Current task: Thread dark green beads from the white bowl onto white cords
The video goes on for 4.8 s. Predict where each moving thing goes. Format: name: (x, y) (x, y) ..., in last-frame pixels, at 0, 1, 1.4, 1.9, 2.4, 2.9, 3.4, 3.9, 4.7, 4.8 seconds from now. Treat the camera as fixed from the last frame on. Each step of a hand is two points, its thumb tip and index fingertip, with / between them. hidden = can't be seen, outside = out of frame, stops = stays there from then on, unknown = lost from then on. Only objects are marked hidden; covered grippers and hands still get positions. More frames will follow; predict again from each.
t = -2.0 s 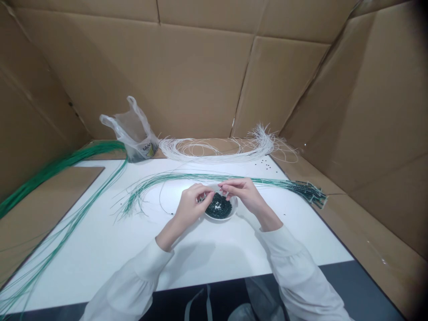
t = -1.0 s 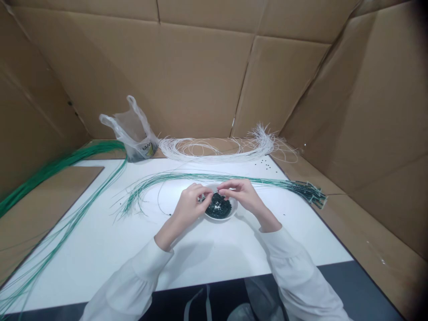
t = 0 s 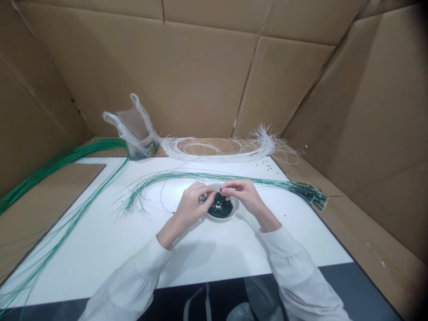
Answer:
thin cord strung with dark green beads: (217, 193) (214, 190) (213, 189) (211, 185) (212, 186) (216, 190) (217, 191) (215, 192) (212, 186) (212, 187)
left hand: (213, 194)/(216, 197) (211, 193)/(214, 192) (211, 191)/(213, 191) (210, 189)/(211, 188) (210, 188)/(212, 189) (214, 192)/(217, 193) (215, 193)/(217, 193) (212, 194)/(216, 195) (209, 189)/(211, 190) (208, 189)/(211, 189)
right hand: (223, 192)/(221, 191) (222, 187)/(222, 188) (219, 197)/(218, 193) (223, 202)/(218, 207) (227, 186)/(225, 182) (229, 182)/(227, 180) (230, 183)/(228, 180) (229, 188)/(226, 185) stops

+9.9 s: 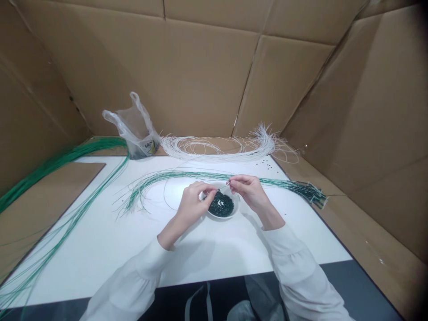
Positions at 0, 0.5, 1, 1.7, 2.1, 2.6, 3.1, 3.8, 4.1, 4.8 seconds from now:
pinch of dark green beads: hidden hidden hidden hidden hidden hidden hidden hidden (222, 193) (228, 182)
left hand: (213, 192)/(218, 194) (212, 190)/(216, 192) (213, 192)/(217, 193) (214, 193)/(217, 194) (214, 192)/(218, 194) (213, 193)/(217, 195) (213, 193)/(217, 194) (209, 190)/(210, 191) (209, 189)/(211, 191) (215, 192)/(217, 191)
right hand: (231, 183)/(230, 182) (229, 186)/(228, 182) (228, 187)/(227, 179) (227, 188)/(227, 181) (227, 187)/(227, 182) (227, 189)/(225, 182) (222, 192)/(221, 178) (219, 207)/(217, 213) (224, 198)/(221, 197) (231, 186)/(230, 184)

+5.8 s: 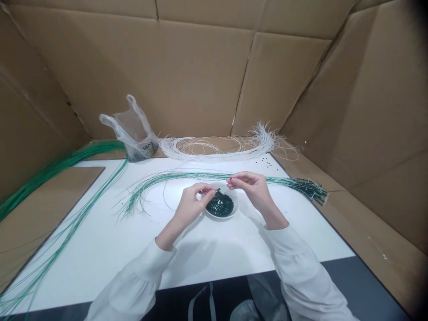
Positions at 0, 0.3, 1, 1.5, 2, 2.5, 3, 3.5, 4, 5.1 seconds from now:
thin cord strung with dark green beads: (217, 190) (218, 191) (218, 192) (216, 191) (217, 192) (216, 192) (211, 189) (199, 192) (197, 192) (215, 191)
pinch of dark green beads: hidden hidden hidden hidden hidden hidden hidden hidden (217, 202) (226, 183)
left hand: (214, 193)/(216, 193) (215, 193)/(217, 194) (214, 194)/(217, 194) (213, 193)/(216, 194) (213, 194)/(218, 196) (213, 195)/(217, 197) (209, 190)/(211, 191) (204, 187)/(206, 190) (203, 187)/(205, 188) (214, 193)/(216, 194)
right hand: (232, 181)/(232, 179) (231, 184)/(230, 181) (230, 187)/(229, 183) (228, 190)/(225, 183) (228, 189)/(225, 180) (227, 190)/(224, 182) (220, 207)/(216, 203) (221, 209)/(219, 213) (223, 204)/(219, 208) (228, 185)/(226, 181)

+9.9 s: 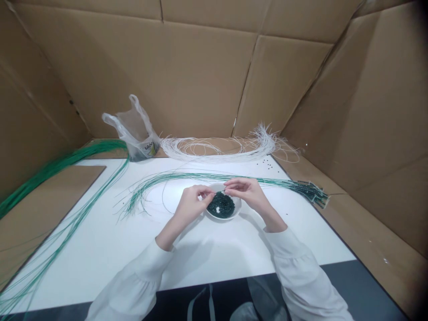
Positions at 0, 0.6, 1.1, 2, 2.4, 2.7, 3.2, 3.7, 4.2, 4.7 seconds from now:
thin cord strung with dark green beads: (217, 193) (217, 194) (217, 194) (216, 194) (217, 194) (217, 194) (218, 194) (217, 192) (212, 194) (206, 196)
left hand: (212, 195)/(216, 196) (213, 196)/(218, 197) (213, 196)/(217, 197) (213, 196)/(216, 197) (213, 196)/(217, 197) (213, 197)/(218, 198) (214, 197)/(218, 198) (214, 196)/(218, 194) (210, 183)/(215, 192) (198, 191)/(204, 193)
right hand: (226, 193)/(225, 187) (226, 192)/(225, 186) (226, 192)/(225, 186) (226, 193)/(225, 187) (226, 193)/(224, 187) (226, 192)/(224, 187) (223, 195)/(222, 189) (224, 192)/(223, 191) (228, 187)/(228, 188) (238, 179)/(239, 179)

